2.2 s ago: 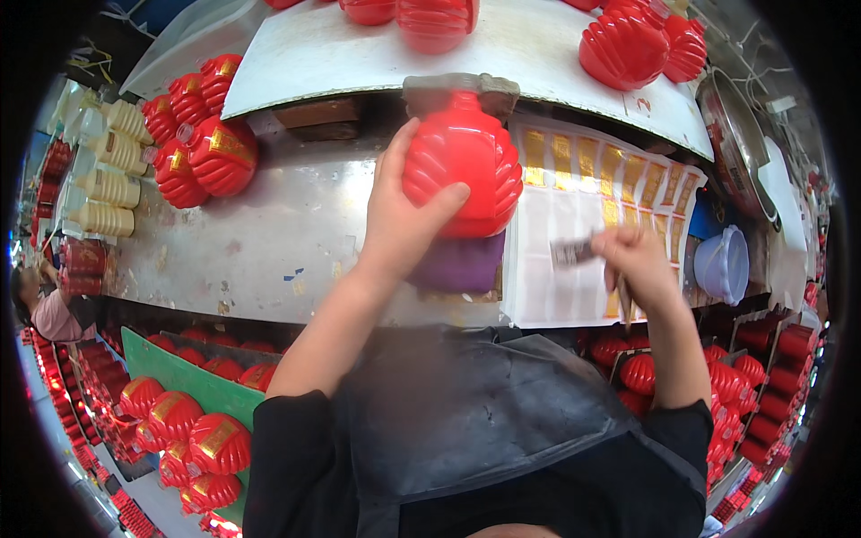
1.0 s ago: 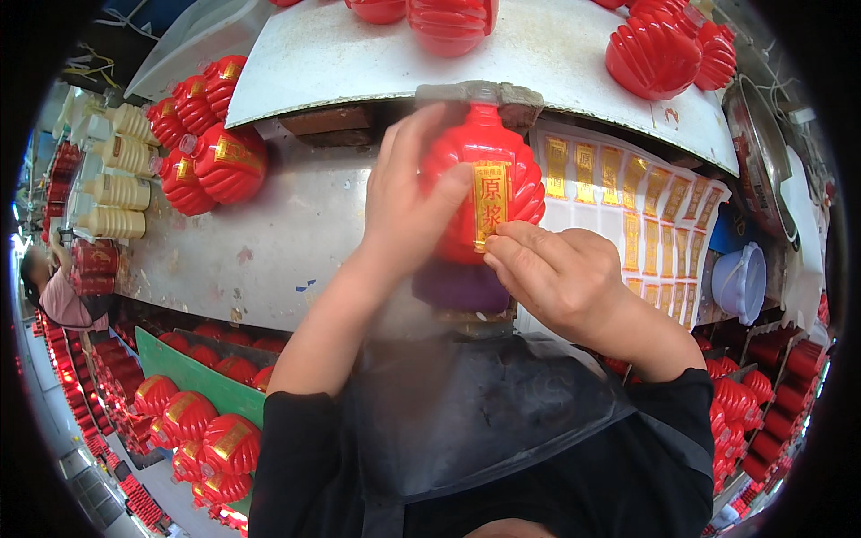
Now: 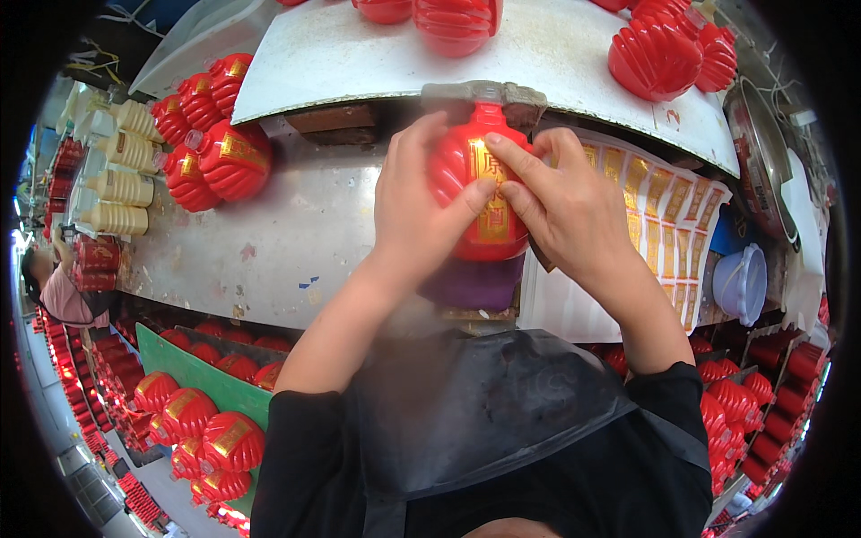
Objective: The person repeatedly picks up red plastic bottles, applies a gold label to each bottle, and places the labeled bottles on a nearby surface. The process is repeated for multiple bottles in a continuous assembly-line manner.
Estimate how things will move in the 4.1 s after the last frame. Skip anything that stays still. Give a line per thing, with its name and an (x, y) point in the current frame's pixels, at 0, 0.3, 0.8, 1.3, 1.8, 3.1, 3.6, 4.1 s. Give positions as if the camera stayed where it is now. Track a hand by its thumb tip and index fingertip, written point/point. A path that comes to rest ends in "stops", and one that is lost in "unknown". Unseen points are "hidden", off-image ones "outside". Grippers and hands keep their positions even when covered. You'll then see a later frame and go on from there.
flat brown scraper: (541, 253) (549, 246) (548, 251) (554, 254) (562, 262) (537, 286) stops
left hand: (488, 186)/(437, 117) (490, 211)/(447, 125) (485, 206)/(469, 123) (490, 217)/(481, 127) (448, 184)/(440, 133) (478, 208)/(444, 139) (483, 223)/(442, 142) (473, 220)/(442, 137)
right hand: (511, 188)/(499, 143) (512, 171)/(499, 123) (511, 176)/(500, 133) (517, 191)/(510, 134) (527, 183)/(527, 131) (499, 202)/(535, 132) stops

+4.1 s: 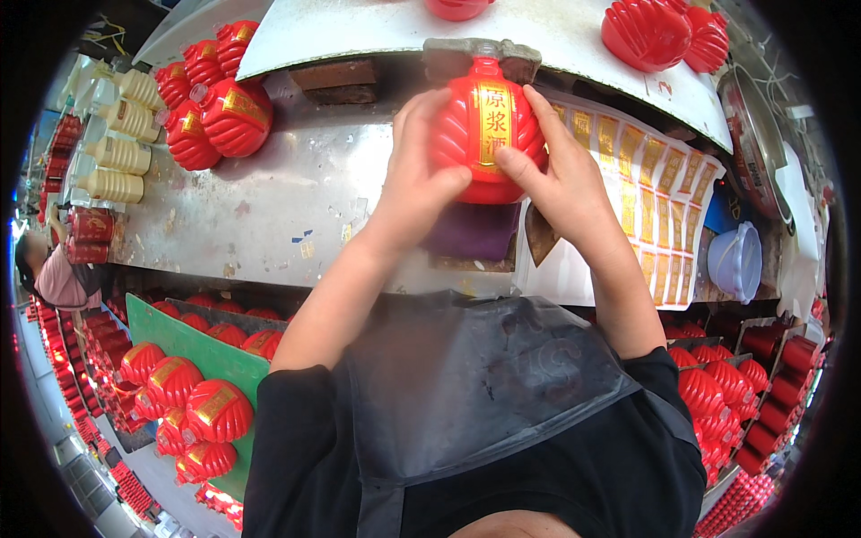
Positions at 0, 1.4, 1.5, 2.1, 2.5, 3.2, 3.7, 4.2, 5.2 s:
flat brown scraper: (541, 234) (532, 241) (532, 241) (548, 210) (545, 235) (545, 234) (541, 237) (552, 231) (541, 236)
left hand: (470, 168)/(441, 91) (478, 155)/(439, 95) (475, 154)/(440, 94) (482, 167)/(472, 89) (474, 171)/(449, 86) (467, 162)/(448, 90) (478, 167)/(451, 90) (446, 146)/(450, 90) (478, 172)/(448, 92)
right hand: (495, 151)/(531, 90) (498, 160)/(536, 102) (500, 156)/(533, 102) (511, 133)/(503, 90) (506, 168)/(524, 96) (510, 160)/(523, 97) (504, 166)/(524, 92) (525, 149)/(523, 97) (505, 166)/(525, 95)

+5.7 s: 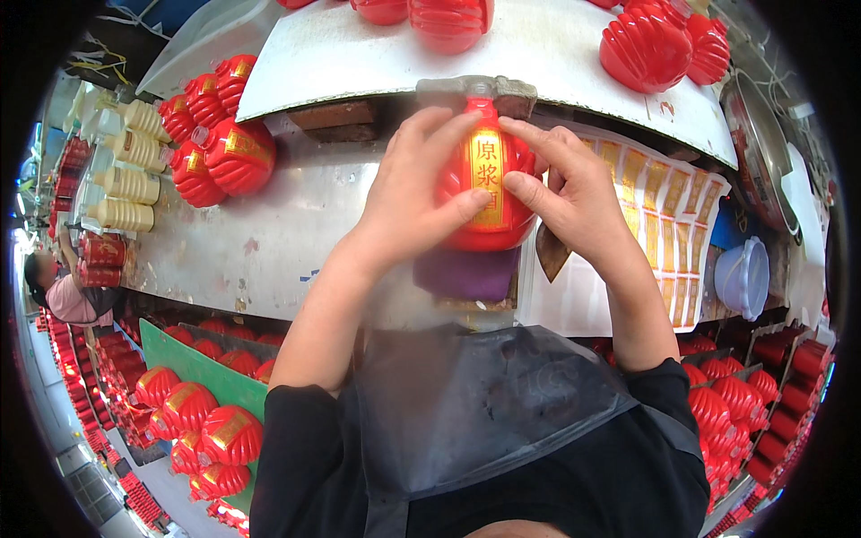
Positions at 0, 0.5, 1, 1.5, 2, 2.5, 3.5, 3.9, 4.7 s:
red ribbed plastic bottle: (484, 179) (486, 181) (487, 183) (485, 180) (478, 178) (489, 190) (485, 197) stops
gold label with red characters: (487, 176) (488, 179) (487, 179) (487, 178) (485, 176) (492, 201) (490, 213) (492, 212) (486, 199)
flat brown scraper: (552, 247) (551, 249) (540, 138) (492, 258) (507, 174) (507, 119) (538, 236) (551, 228) (513, 127)
left hand: (485, 198)/(467, 116) (483, 201)/(476, 123) (482, 202)/(473, 122) (461, 162)/(474, 119) (463, 147)/(460, 101) (497, 197)/(468, 90) (478, 154)/(472, 96) (488, 158)/(473, 97) (461, 109)/(471, 91)
right hand: (514, 182)/(505, 125) (507, 187)/(506, 126) (534, 117)/(517, 99) (499, 283)/(485, 277) (506, 177)/(498, 137) (510, 110)/(501, 82) (500, 156)/(499, 136) (511, 140)/(506, 149) (517, 123)/(515, 95)

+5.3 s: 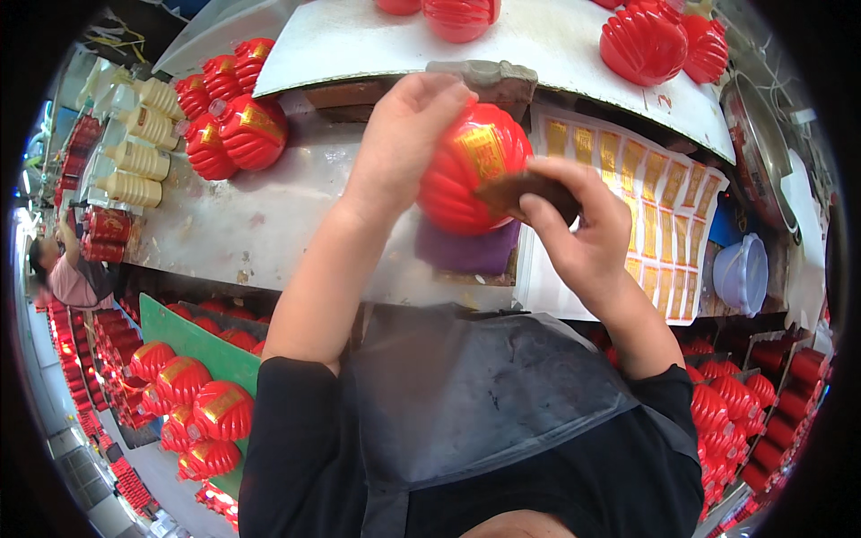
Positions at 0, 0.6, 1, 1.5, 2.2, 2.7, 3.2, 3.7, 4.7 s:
red ribbed plastic bottle: (475, 168) (378, 200) (184, 194) (184, 170) (179, 157) stops
gold label with red characters: (487, 164) (392, 205) hidden hidden hidden hidden hidden hidden hidden
flat brown scraper: (527, 196) (541, 145) (705, 155) (682, 68) (802, 216) (769, 201) (776, 189) (776, 205) hidden
red ribbed plastic bottle: (643, 46) (643, 46) (643, 46) (638, 49) (797, 165) (763, 171) (768, 160) (728, 119) (481, 159)
gold label with red characters: (583, 147) (583, 147) (583, 147) (583, 147) (583, 147) (583, 147) (583, 147) (583, 147) (578, 232)
left hand: (459, 84)/(461, 84) (350, 147)/(345, 127) (149, 169)/(146, 173) (160, 152)/(154, 152) (237, 47)/(244, 35) (353, 85)/(358, 76) (378, 127)/(385, 116) (526, 202)/(563, 155) (477, 193)/(426, 109)
right hand: (517, 202)/(519, 174) (547, 131)/(543, 98) (699, 87)/(686, 104) (656, 8)/(673, 15) (814, 191)/(806, 196) (776, 186)/(778, 188) (786, 172)/(780, 176) (775, 122)/(772, 123) (589, 288)/(583, 253)

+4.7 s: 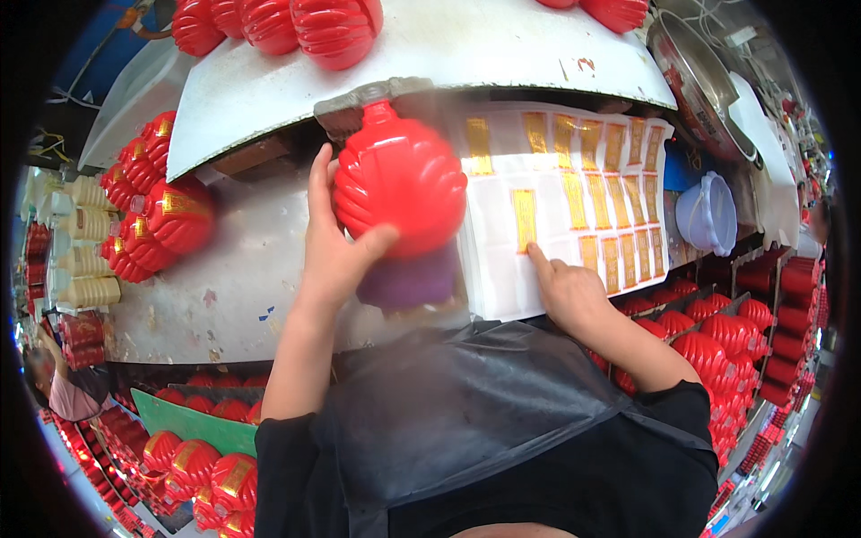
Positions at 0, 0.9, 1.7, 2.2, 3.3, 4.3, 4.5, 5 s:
flat brown scraper: hidden (590, 256) (520, 239) (468, 227) (489, 254) (497, 243) (496, 244) (489, 255)
gold label with red characters: (525, 221) (524, 213) (413, 190) (412, 185) (410, 175) stops
left hand: (400, 229)/(331, 149) (405, 207)/(349, 148) (396, 161)/(364, 124) (405, 200)/(384, 132) (402, 216)/(368, 137) (380, 202)/(357, 129) (395, 209)/(359, 132) (397, 212)/(359, 132)
right hand: (549, 275)/(534, 242) (531, 197)/(529, 211) (431, 261)/(421, 234) (419, 173)/(405, 131) (433, 202)/(429, 127) (447, 182)/(430, 132) (446, 182)/(429, 131) (435, 197)/(425, 125)

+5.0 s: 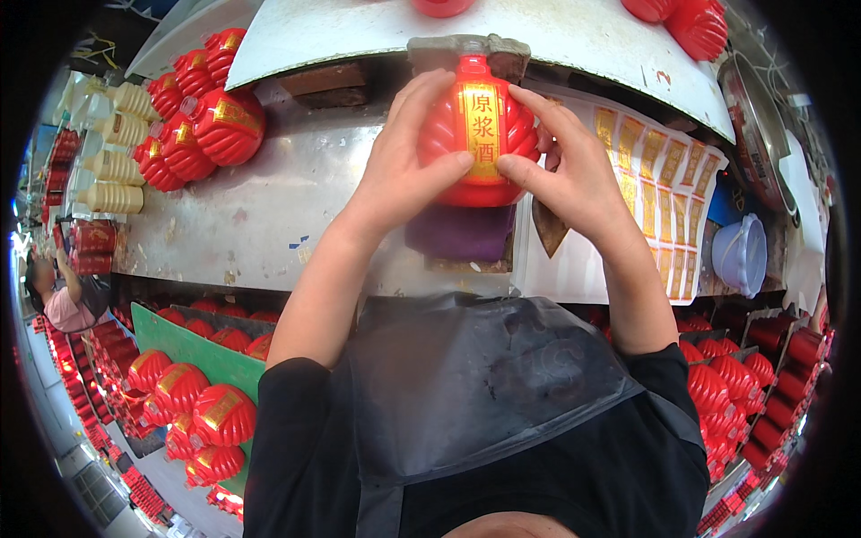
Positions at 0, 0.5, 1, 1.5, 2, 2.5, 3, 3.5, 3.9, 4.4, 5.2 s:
flat brown scraper: (549, 225) (569, 197) (547, 189) (535, 87) (468, 222) (524, 90) (523, 61) (547, 76) (530, 135) (508, 89) (528, 161)
red ribbed plastic bottle: (478, 137) (477, 138) (480, 139) (482, 140) (480, 136) (477, 138) (480, 144) (479, 157) (473, 151) (484, 153) (464, 144)
gold label with red characters: (482, 132) (480, 133) (483, 137) (483, 138) (484, 136) (479, 137) (481, 150) (485, 170) (477, 160) (487, 171) (468, 138)
left hand: (470, 160)/(446, 77) (471, 152)/(438, 69) (476, 156)/(468, 79) (476, 157)/(469, 83) (440, 108)/(454, 78) (469, 123)/(452, 67) (488, 138)/(449, 53) (482, 108)/(466, 61) (457, 78)/(463, 63) (504, 135)/(462, 63) (437, 67)/(427, 58)
right hand: (509, 156)/(513, 87) (535, 112)/(519, 80) (501, 135)/(490, 85) (522, 65)/(507, 57) (496, 228)/(482, 224) (521, 102)/(519, 69) (518, 62)/(521, 31) (538, 95)/(535, 69) (528, 134)/(534, 105) (505, 85)/(488, 46) (526, 179)/(526, 170)

